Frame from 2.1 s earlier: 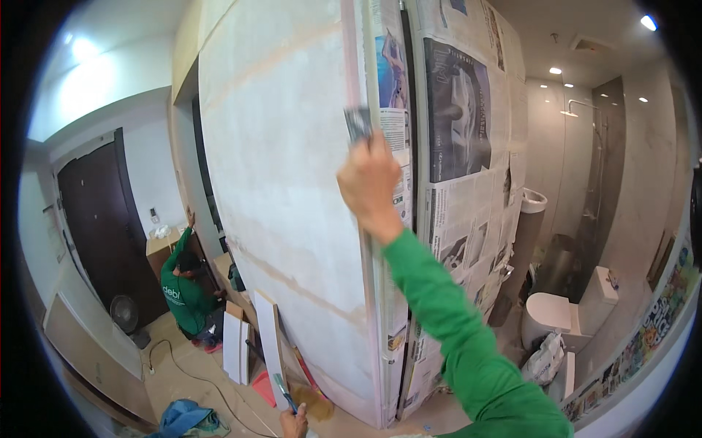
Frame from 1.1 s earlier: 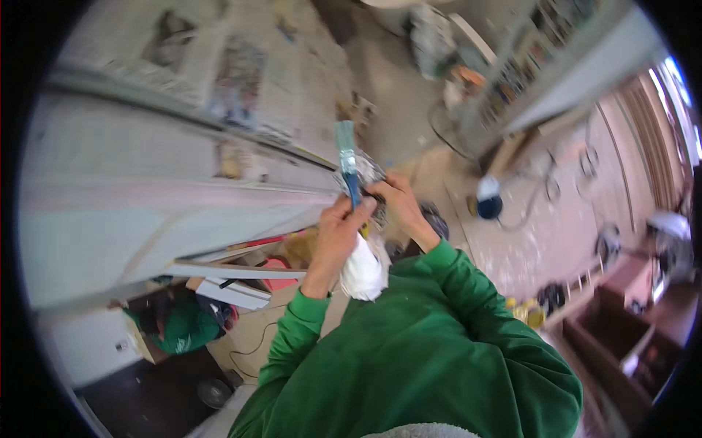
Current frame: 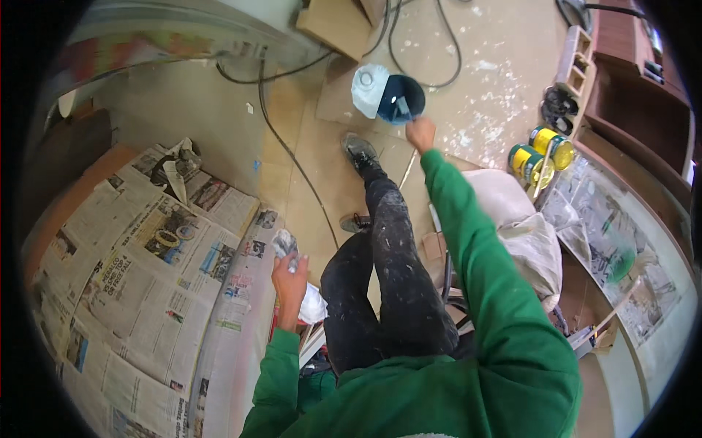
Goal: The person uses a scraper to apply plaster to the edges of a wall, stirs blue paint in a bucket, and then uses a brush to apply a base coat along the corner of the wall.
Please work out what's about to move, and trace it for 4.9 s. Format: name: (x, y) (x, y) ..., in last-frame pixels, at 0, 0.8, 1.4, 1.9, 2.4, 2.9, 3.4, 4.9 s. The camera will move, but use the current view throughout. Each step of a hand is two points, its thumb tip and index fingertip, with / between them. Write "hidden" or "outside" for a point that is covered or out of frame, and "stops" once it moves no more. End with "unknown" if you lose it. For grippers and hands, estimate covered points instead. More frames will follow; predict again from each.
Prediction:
blue-handled paintbrush: (408, 114) (426, 119) (349, 325) hidden hidden hidden hidden hidden
worn gray sandpaper scraper: (285, 245) (303, 259) (286, 374) outside outside outside (337, 436) outside
white rag: (311, 304) (332, 310) (336, 404) outside outside outside (330, 425) outside
left hand: (305, 258)/(295, 254) (320, 271)/(313, 267) (309, 379)/(280, 376) outside outside outside (333, 436)/(330, 433) outside
right hand: (408, 122)/(411, 124) (436, 127)/(437, 124) (404, 337)/(384, 324) unknown

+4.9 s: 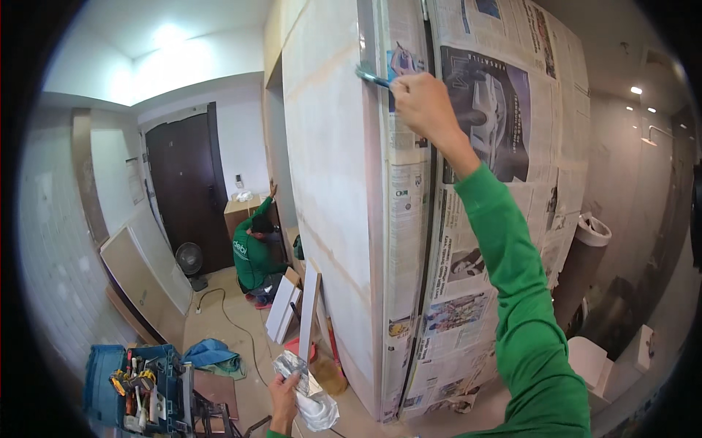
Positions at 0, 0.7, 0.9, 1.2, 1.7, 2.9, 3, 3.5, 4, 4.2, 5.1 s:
blue-handled paintbrush: (378, 81) (367, 9) (385, 88) (411, 220) (378, 174) (403, 75) (404, 108) (402, 273) (438, 376) (444, 375) (477, 367)
worn gray sandpaper scraper: (292, 368) (283, 396) (287, 379) (304, 342) (319, 365) (311, 349) (314, 349) (316, 346) (381, 339) (398, 340) (356, 131)
white rag: (317, 410) (314, 425) (314, 421) (325, 395) (338, 416) (311, 397) (314, 397) (307, 392) (369, 393) (386, 396) (436, 398)
left hand: (297, 375)/(296, 370) (287, 401)/(287, 397) (291, 389)/(290, 385) (309, 352)/(310, 344) (323, 376)/(324, 368) (310, 358)/(314, 352) (310, 358)/(313, 352) (315, 355)/(320, 350) (380, 343)/(385, 338) (396, 349)/(398, 343) (372, 125)/(354, 132)
right hand: (400, 75)/(401, 87) (374, 16)/(380, 20) (395, 97)/(397, 105) (428, 234)/(424, 222) (388, 190)/(392, 199) (415, 76)/(426, 81) (411, 49)/(423, 55) (415, 294)/(416, 281) (420, 383)/(411, 382) (425, 388)/(415, 387) (469, 381)/(462, 387)

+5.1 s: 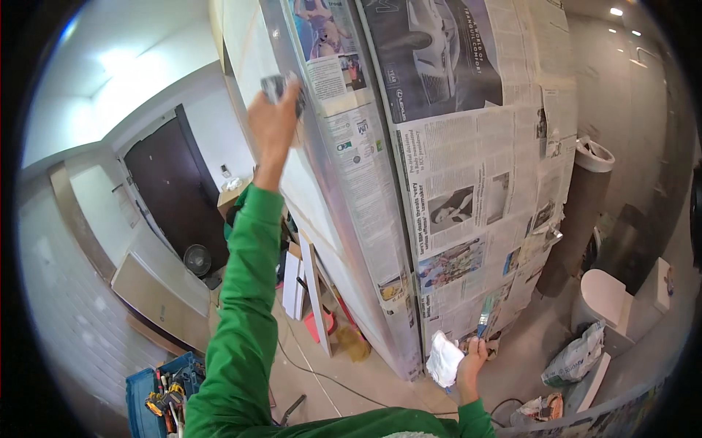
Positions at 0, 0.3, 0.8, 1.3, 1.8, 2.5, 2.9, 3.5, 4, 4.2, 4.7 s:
blue-handled paintbrush: (484, 321) (489, 321) (496, 331) (492, 327) (499, 333) (494, 340) (479, 338) (477, 327) (490, 340) (491, 341) (480, 343)
worn gray sandpaper scraper: (283, 94) (258, 40) (254, 3) (251, 25) (282, 94) (291, 140) (256, 33) (268, 76) (323, 207) (297, 174) (278, 69)
white rag: (444, 359) (452, 359) (461, 364) (457, 363) (464, 366) (463, 376) (450, 372) (447, 364) (459, 374) (461, 378) (452, 379)
left hand: (297, 83)/(283, 96) (277, 38)/(255, 53) outside/(243, 17) (270, 15)/(248, 30) (293, 72)/(274, 76) (306, 135)/(291, 139) (268, 35)/(247, 51) (274, 54)/(254, 63) (325, 190)/(310, 184) (311, 167)/(303, 172) (288, 67)/(268, 83)
right hand: (476, 336)/(470, 344) (483, 337)/(478, 343) (490, 343)/(486, 347) (486, 343)/(481, 349) (492, 346)/(486, 352) (488, 354)/(482, 360) (475, 350)/(470, 356) (472, 343)/(468, 349) (484, 352)/(479, 359) (486, 355)/(480, 360) (477, 355)/(472, 361)

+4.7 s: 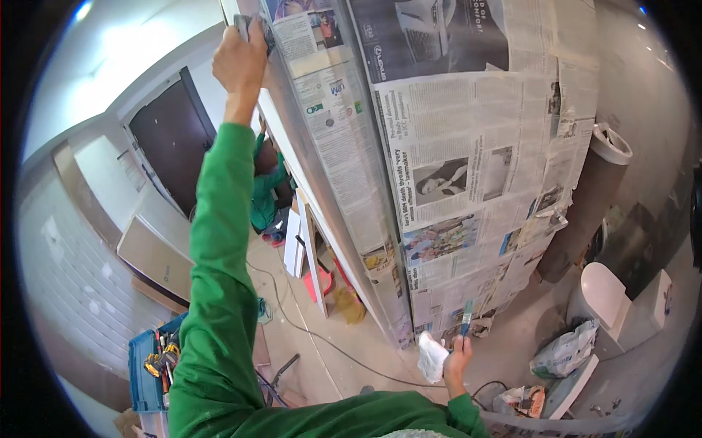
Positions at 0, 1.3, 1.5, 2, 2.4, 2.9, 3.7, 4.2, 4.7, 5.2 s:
blue-handled paintbrush: (465, 324) (333, 185) (327, 164) (339, 298) (341, 295) (366, 290) (417, 275) (424, 281) (430, 296) (427, 294)
worn gray sandpaper scraper: (253, 33) (301, 333) (291, 340) (308, 316) (317, 311) (289, 250) (270, 127) (298, 175) (320, 235) (294, 183)
white rag: (432, 357) (337, 277) (319, 230) (336, 361) (324, 361) (351, 349) (401, 334) (410, 338) (415, 351) (413, 349)
left hand: (263, 29)/(245, 47) (292, 324)/(297, 319) (283, 337)/(287, 326) (305, 322)/(306, 314) (294, 315)/(296, 302) (301, 256)/(299, 246) (298, 133)/(284, 130) (312, 170)/(297, 165) (327, 233)/(316, 223) (307, 181)/(300, 174)
right hand: (460, 336)/(455, 342) (356, 219)/(343, 227) (338, 187)/(326, 198) (347, 310)/(339, 320) (327, 324)/(332, 315) (358, 313)/(363, 316) (411, 297)/(415, 301) (418, 302)/(422, 307) (424, 314)/(428, 318) (422, 315)/(426, 318)

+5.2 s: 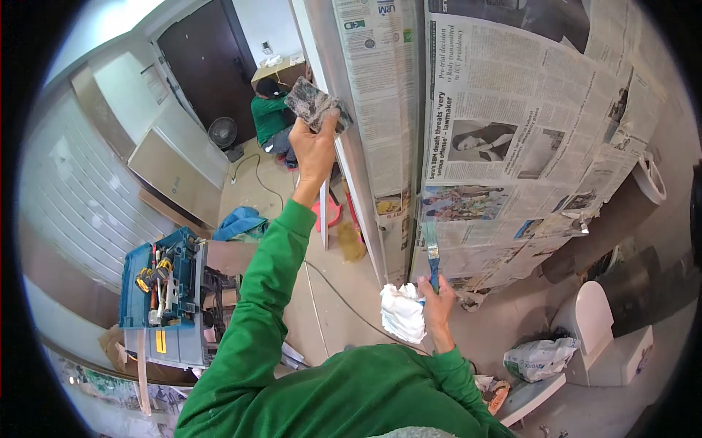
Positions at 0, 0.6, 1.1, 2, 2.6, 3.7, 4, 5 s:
blue-handled paintbrush: (433, 258) (435, 259) (435, 265) (438, 260) (391, 61) (442, 129) (460, 173) (487, 166)
worn gray sandpaper scraper: (318, 106) (301, 16) (307, 75) (342, 207) (304, 218) outside hidden hidden
white rag: (403, 312) (406, 312) (406, 318) (410, 318) (390, 168) (432, 219) (449, 239) (466, 195)
left hand: (333, 107)/(327, 98) (316, 34)/(309, 30) (332, 93)/(324, 88) (356, 221)/(352, 212) (295, 225)/(293, 220) outside unknown
right hand: (422, 279)/(424, 283) (424, 279)/(427, 282) (426, 285)/(428, 289) (429, 282)/(430, 287) (417, 103)/(418, 76) (465, 163)/(469, 139) (476, 204)/(477, 186) (498, 201)/(500, 184)

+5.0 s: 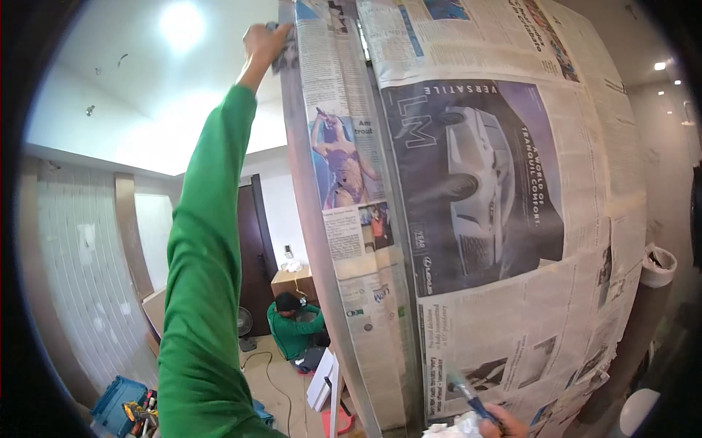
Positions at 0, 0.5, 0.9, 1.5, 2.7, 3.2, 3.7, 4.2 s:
blue-handled paintbrush: (474, 402) (477, 402) (471, 419) outside outside outside outside outside
worn gray sandpaper scraper: (282, 47) (276, 59) (287, 123) (306, 270) (288, 103) (298, 181) (297, 105) (311, 267)
white rag: (455, 429) (464, 427) outside outside outside outside outside outside
left hand: (290, 27)/(272, 37) (285, 28)/(269, 41) (289, 76)/(274, 89) (307, 220)/(301, 228) (292, 74)/(278, 92) (298, 139)/(291, 153) (294, 62)/(289, 76) (309, 237)/(299, 244)
right hand: (486, 426)/(487, 412) (492, 422)/(491, 410) (489, 435)/(484, 424) outside outside outside outside outside

